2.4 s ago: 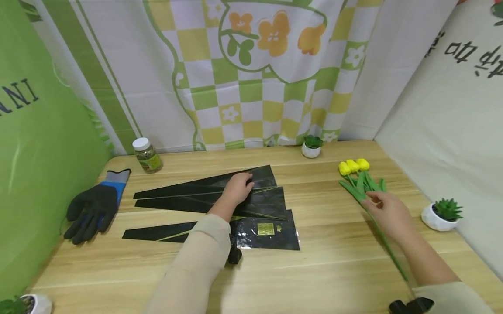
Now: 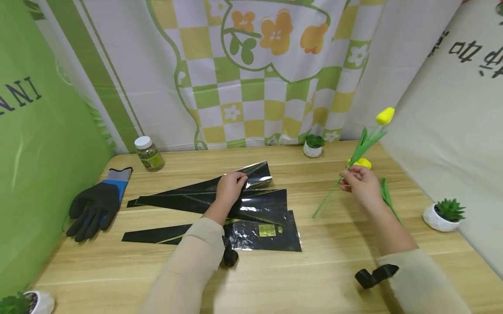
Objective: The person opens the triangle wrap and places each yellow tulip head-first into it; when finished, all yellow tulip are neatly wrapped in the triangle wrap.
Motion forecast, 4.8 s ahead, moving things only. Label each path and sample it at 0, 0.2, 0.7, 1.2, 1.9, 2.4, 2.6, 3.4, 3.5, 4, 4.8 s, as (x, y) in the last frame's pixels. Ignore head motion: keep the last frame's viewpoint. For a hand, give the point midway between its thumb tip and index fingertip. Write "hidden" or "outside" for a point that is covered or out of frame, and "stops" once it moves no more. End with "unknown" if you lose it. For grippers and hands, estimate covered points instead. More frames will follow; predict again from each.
yellow tulip: (351, 163) (342, 163) (343, 162) (321, 167) (294, 171) (289, 172) (289, 172) (286, 178) stops
right hand: (345, 170) (338, 167) (335, 164) (313, 169) (287, 173) (282, 174) (282, 175) (301, 174) (309, 172) (318, 174) (316, 171)

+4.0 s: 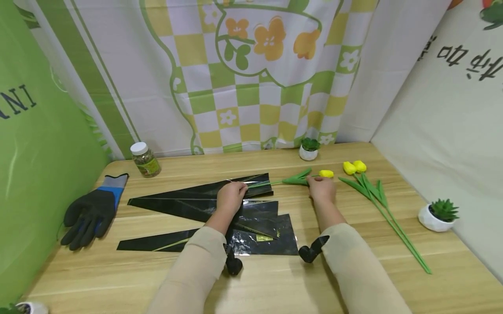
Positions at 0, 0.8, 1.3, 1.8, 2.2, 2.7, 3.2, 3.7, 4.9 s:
yellow tulip: (284, 181) (282, 181) (283, 180) (275, 176) (261, 179) (253, 179) (252, 181) (253, 182) (229, 186)
right hand: (314, 177) (312, 174) (312, 171) (304, 168) (292, 170) (283, 172) (292, 168) (302, 168) (278, 176)

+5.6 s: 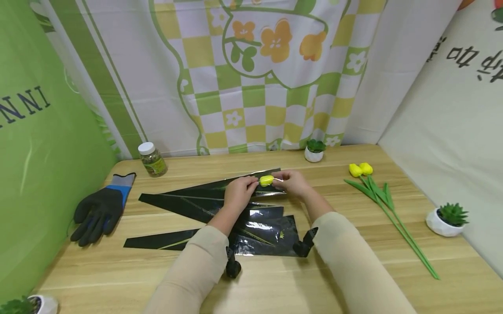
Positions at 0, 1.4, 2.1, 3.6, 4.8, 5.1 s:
yellow tulip: (382, 208) (382, 208) (382, 208) (383, 209) (358, 188) (353, 186)
black triangular flower wrap: (221, 213) (221, 213) (221, 213) (219, 215) (214, 223) (216, 221)
left hand: (262, 180) (261, 182) (261, 180) (266, 226) (265, 210) (266, 214)
right hand: (275, 179) (319, 192) (339, 193) (387, 211) (356, 192) (350, 189)

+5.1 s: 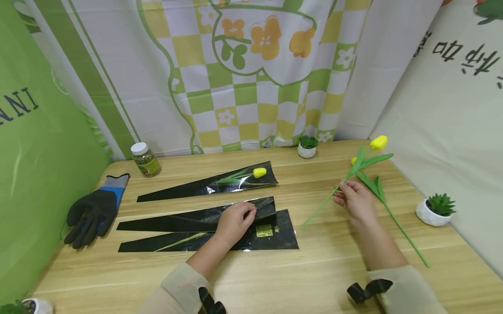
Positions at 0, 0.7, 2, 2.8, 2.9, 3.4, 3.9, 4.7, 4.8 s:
yellow tulip: (345, 180) (333, 181) (290, 192) (291, 193) (291, 193) (294, 194) (284, 196) (265, 200) (265, 200)
right hand: (342, 183) (326, 185) (285, 197) (311, 183) (314, 181) (321, 180) (313, 183) (292, 188) (292, 188)

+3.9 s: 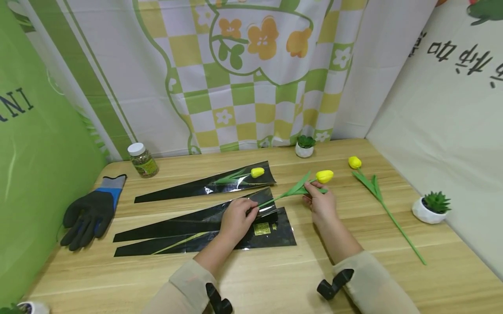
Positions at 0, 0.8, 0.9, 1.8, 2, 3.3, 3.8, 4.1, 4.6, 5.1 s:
yellow tulip: (282, 195) (263, 200) (263, 200) (265, 200) (265, 199) (241, 207) (229, 208) (225, 209) stops
right hand: (311, 182) (290, 187) (290, 187) (306, 184) (309, 182) (285, 195) (275, 195) (273, 197) (269, 198) (287, 192)

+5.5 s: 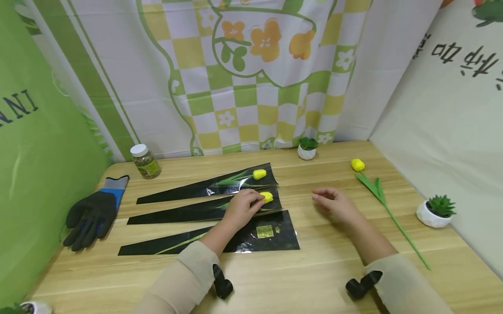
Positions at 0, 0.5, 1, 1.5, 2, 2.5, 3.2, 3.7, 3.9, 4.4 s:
yellow tulip: (225, 206) (224, 201) (222, 197) stops
yellow tulip: (386, 206) (386, 206) (386, 206) (387, 208) (386, 207) (367, 192) (345, 188) stops
black triangular flower wrap: (215, 209) (216, 203) (216, 200) stops
left hand: (268, 200) (267, 196) (266, 194) (265, 193) (266, 194) (270, 207) (281, 223) (282, 225) (282, 226) (281, 221)
right hand: (316, 194) (349, 194) (377, 199) (389, 208) (387, 207) (366, 196) (342, 190) stops

